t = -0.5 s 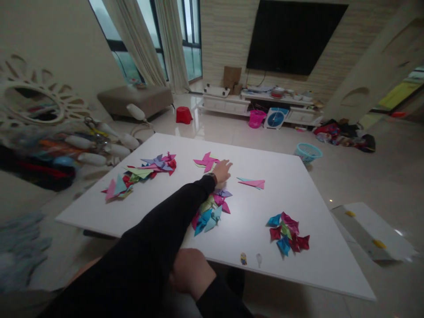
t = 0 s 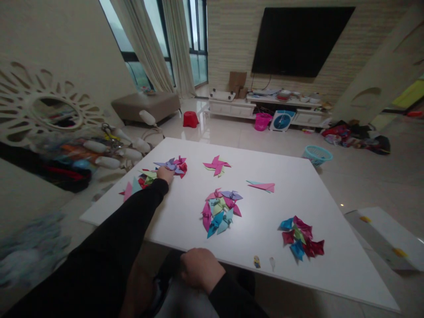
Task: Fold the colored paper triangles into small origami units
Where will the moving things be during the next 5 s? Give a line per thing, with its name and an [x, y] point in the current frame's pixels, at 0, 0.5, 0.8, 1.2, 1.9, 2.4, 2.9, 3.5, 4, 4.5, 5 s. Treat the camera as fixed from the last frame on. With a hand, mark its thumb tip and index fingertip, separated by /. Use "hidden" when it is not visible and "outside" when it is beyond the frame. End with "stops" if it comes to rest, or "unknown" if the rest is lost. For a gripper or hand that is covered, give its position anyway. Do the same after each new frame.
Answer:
purple origami crane: [176, 168] [175, 165] [203, 179] [216, 196] [208, 194] [211, 196] [205, 201] [207, 200] [208, 198] [211, 197] [206, 199]
left hand: [174, 171]/[171, 170] [179, 165]/[176, 167] [197, 176]/[194, 178] [207, 197]/[203, 196] [208, 191]/[207, 191] [209, 200]/[210, 197] [205, 201]/[206, 200] [208, 191]/[212, 195] [208, 204]/[213, 195] [208, 202]/[212, 193] [210, 201]/[212, 192]
right hand: [184, 273]/[185, 268] [188, 264]/[187, 261] [209, 218]/[208, 223] [224, 201]/[224, 185] [211, 201]/[212, 196] [219, 206]/[215, 192] [210, 207]/[205, 202] [215, 204]/[209, 201] [215, 201]/[211, 199] [216, 201]/[212, 199] [214, 204]/[207, 196]

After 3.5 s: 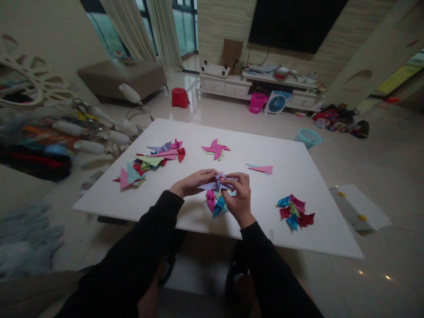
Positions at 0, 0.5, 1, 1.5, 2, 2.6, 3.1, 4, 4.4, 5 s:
purple origami crane: [217, 184] [218, 182] [221, 180] [216, 183] [218, 180] [223, 177] [233, 179] [237, 196] [235, 198] [232, 202]
left hand: [218, 175]/[220, 178] [219, 187]/[221, 179] [218, 185]/[221, 176] [221, 184]/[221, 175] [219, 182]/[220, 173] [222, 179]/[216, 169] [222, 178]/[218, 170] [210, 172]/[210, 169] [182, 172]/[182, 168] [154, 181]/[145, 179]
right hand: [226, 186]/[220, 184] [225, 184]/[222, 182] [227, 184]/[223, 182] [224, 187]/[217, 179] [232, 186]/[228, 178] [228, 181]/[235, 172] [240, 178]/[242, 174] [244, 198]/[243, 193] [237, 190]/[237, 187] [229, 190]/[229, 189]

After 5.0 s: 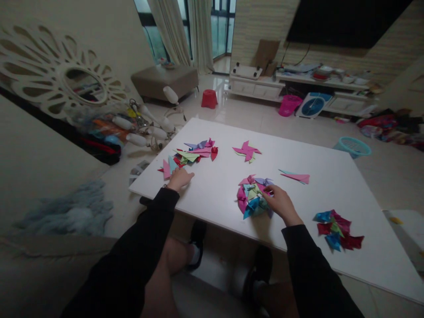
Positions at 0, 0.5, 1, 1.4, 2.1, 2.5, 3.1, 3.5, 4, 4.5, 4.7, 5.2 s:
light blue paper airplane: [172, 165] [237, 166] [262, 180] [266, 174] [271, 177] [273, 176] [269, 176] [266, 179] [266, 182] [268, 181] [268, 181] [263, 190]
left hand: [192, 174]/[183, 171] [229, 163]/[225, 161] [252, 176]/[246, 172] [248, 166]/[249, 164] [271, 188]/[264, 181] [274, 188]/[270, 175] [274, 186]/[273, 182] [268, 182]/[267, 185] [263, 184]/[267, 185] [260, 186]/[264, 189] [260, 187]/[263, 188] [259, 180]/[260, 182]
right hand: [263, 193]/[263, 192] [253, 186]/[252, 183] [270, 180]/[271, 184] [274, 175]/[276, 180] [271, 179]/[271, 183] [271, 177]/[270, 179] [267, 181]/[268, 181] [265, 182]/[267, 183] [265, 182]/[268, 180] [264, 186]/[267, 182] [264, 187]/[268, 182] [272, 186]/[274, 182]

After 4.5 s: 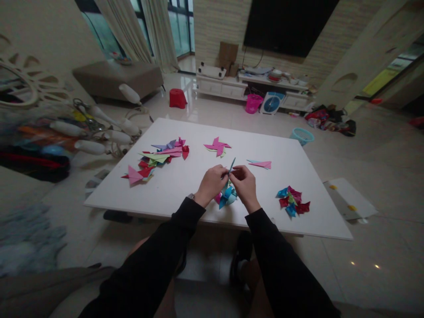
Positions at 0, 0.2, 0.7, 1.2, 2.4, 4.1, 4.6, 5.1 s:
light blue paper airplane: [231, 169] [232, 169] [229, 178] [227, 177] [222, 176] [265, 162] stops
left hand: [226, 175]/[230, 177] [227, 175]/[230, 176] [225, 170]/[227, 171] [224, 169]/[224, 171] [225, 162]/[221, 166] [261, 161]/[264, 162] [256, 161]/[260, 161] [183, 161]/[186, 157]
right hand: [229, 174]/[232, 170] [229, 175]/[232, 170] [237, 173]/[238, 169] [236, 169]/[236, 172] [221, 181]/[221, 181] [295, 167]/[280, 170] [286, 166]/[273, 169] [265, 165]/[253, 172]

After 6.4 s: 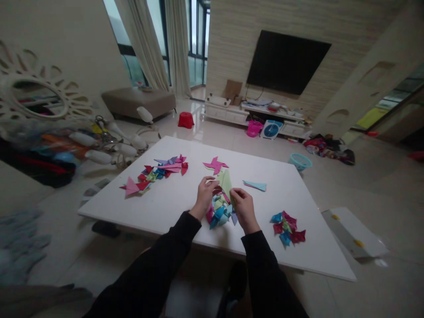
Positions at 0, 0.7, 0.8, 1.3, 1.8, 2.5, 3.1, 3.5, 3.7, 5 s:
light green paper airplane: [225, 182] [230, 175] [230, 176] [230, 174] [230, 176] [229, 176] [228, 176] [227, 175] [227, 175] [230, 176]
left hand: [220, 182]/[215, 181] [232, 180]/[228, 179] [232, 181]/[227, 179] [231, 182]/[228, 175] [235, 188]/[230, 181] [234, 184]/[227, 181] [235, 186]/[228, 179] [235, 186]/[227, 179] [234, 185]/[227, 179] [231, 184]/[226, 182]
right hand: [229, 191]/[230, 192] [229, 187]/[234, 187] [229, 188]/[233, 188] [235, 184]/[237, 186] [238, 184]/[240, 187] [234, 184]/[237, 186] [231, 185]/[234, 185] [230, 186]/[233, 184] [232, 185]/[233, 184] [242, 184]/[241, 187]

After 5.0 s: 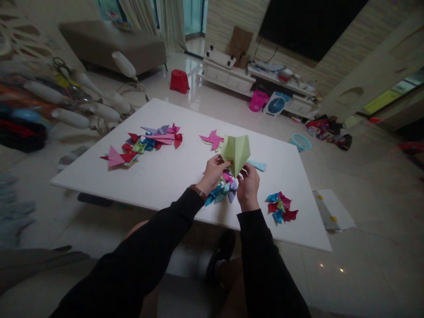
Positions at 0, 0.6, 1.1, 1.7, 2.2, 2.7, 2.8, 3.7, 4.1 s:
light green paper airplane: [236, 153] [233, 152] [236, 151] [242, 157] [241, 165] [252, 162] [252, 162] [232, 167] [251, 165]
left hand: [233, 162]/[227, 159] [236, 163]/[231, 161] [238, 161]/[232, 160] [240, 164]/[231, 160] [242, 168]/[237, 166] [236, 163]/[235, 166] [234, 164]/[235, 166] [228, 166]/[228, 163] [224, 167]/[226, 164]
right hand: [247, 163]/[245, 166] [235, 166]/[240, 166] [236, 167]/[242, 166] [241, 166]/[243, 163] [241, 165]/[246, 162] [252, 165]/[253, 169] [255, 165]/[255, 170] [237, 171]/[233, 171] [258, 171]/[256, 166]

